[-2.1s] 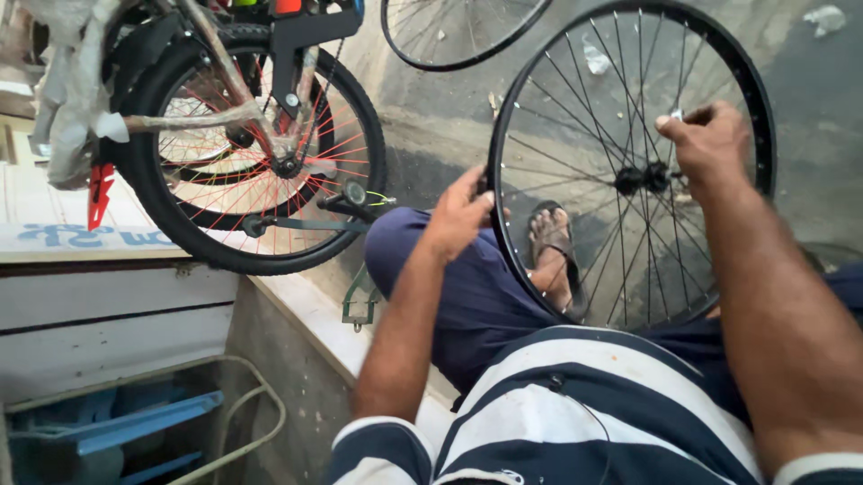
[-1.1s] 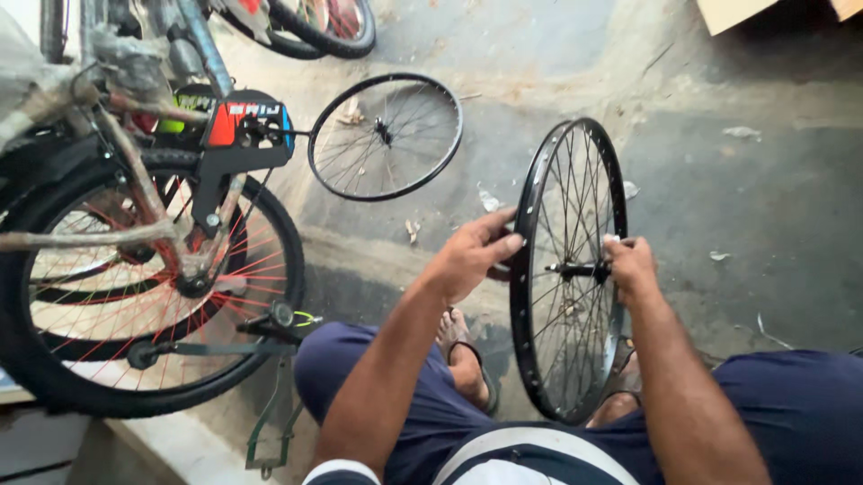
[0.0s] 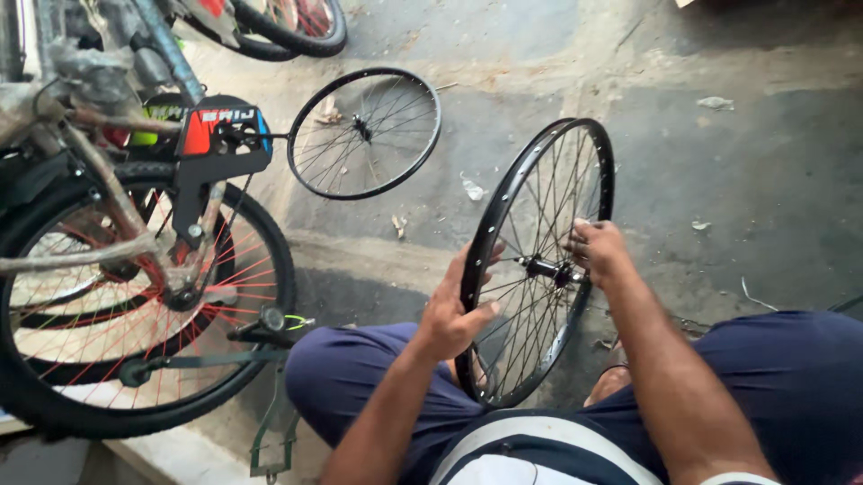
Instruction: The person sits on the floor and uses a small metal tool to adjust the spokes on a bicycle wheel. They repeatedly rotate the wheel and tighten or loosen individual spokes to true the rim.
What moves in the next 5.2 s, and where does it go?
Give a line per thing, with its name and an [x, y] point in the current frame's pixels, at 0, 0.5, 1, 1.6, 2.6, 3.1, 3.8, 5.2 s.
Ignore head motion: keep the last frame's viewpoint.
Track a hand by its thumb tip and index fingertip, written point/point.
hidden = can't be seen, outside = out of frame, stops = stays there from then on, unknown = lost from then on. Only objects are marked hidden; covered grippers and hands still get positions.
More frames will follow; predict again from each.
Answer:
black spoked bicycle wheel without tire: [539, 265] [537, 252] [522, 268] [523, 261] [507, 284] [507, 277] stops
small round metal spoke wrench: [580, 228] [573, 216] [588, 224] [525, 236] [447, 327] [440, 338] [449, 327] [441, 350]
left hand: [495, 306]/[483, 237] [477, 333]/[457, 274] [475, 299]/[463, 236] [466, 315]/[447, 283] [412, 271]/[401, 257] [418, 263]/[406, 261] stops
right hand: [573, 206]/[580, 213] [566, 206]/[569, 210] [569, 204]/[578, 212] [513, 235]/[518, 235] [450, 346]/[449, 327] [448, 355]/[440, 337] [457, 347]/[452, 327] [446, 355]/[440, 333]

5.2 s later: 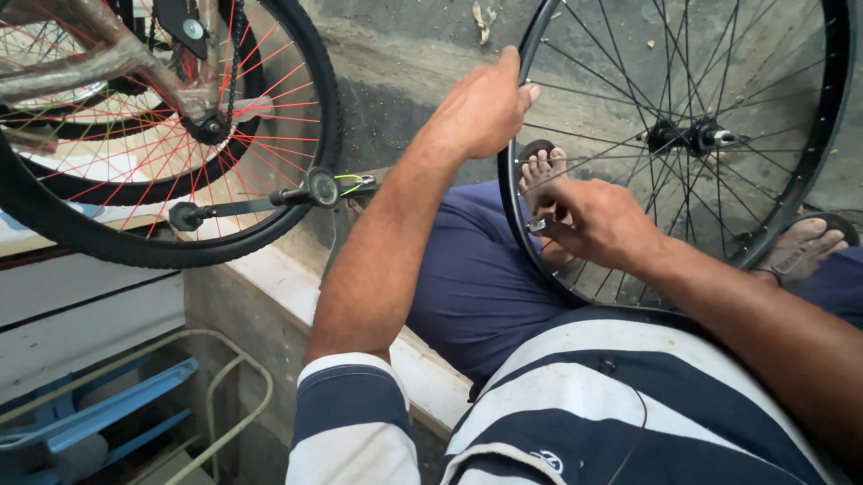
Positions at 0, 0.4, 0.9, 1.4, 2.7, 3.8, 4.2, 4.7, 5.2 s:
left hand: [532, 90]/[507, 76] [530, 91]/[505, 77] [529, 93]/[505, 77] [526, 92]/[502, 69] [510, 89]/[495, 23] [523, 92]/[494, 49] stops
right hand: [545, 231]/[540, 200] [547, 236]/[542, 216] [550, 249]/[527, 203] [541, 238]/[529, 205] [539, 238]/[537, 232] [542, 232]/[537, 213] [545, 229]/[535, 213] [538, 242]/[525, 218] [541, 236]/[526, 203]

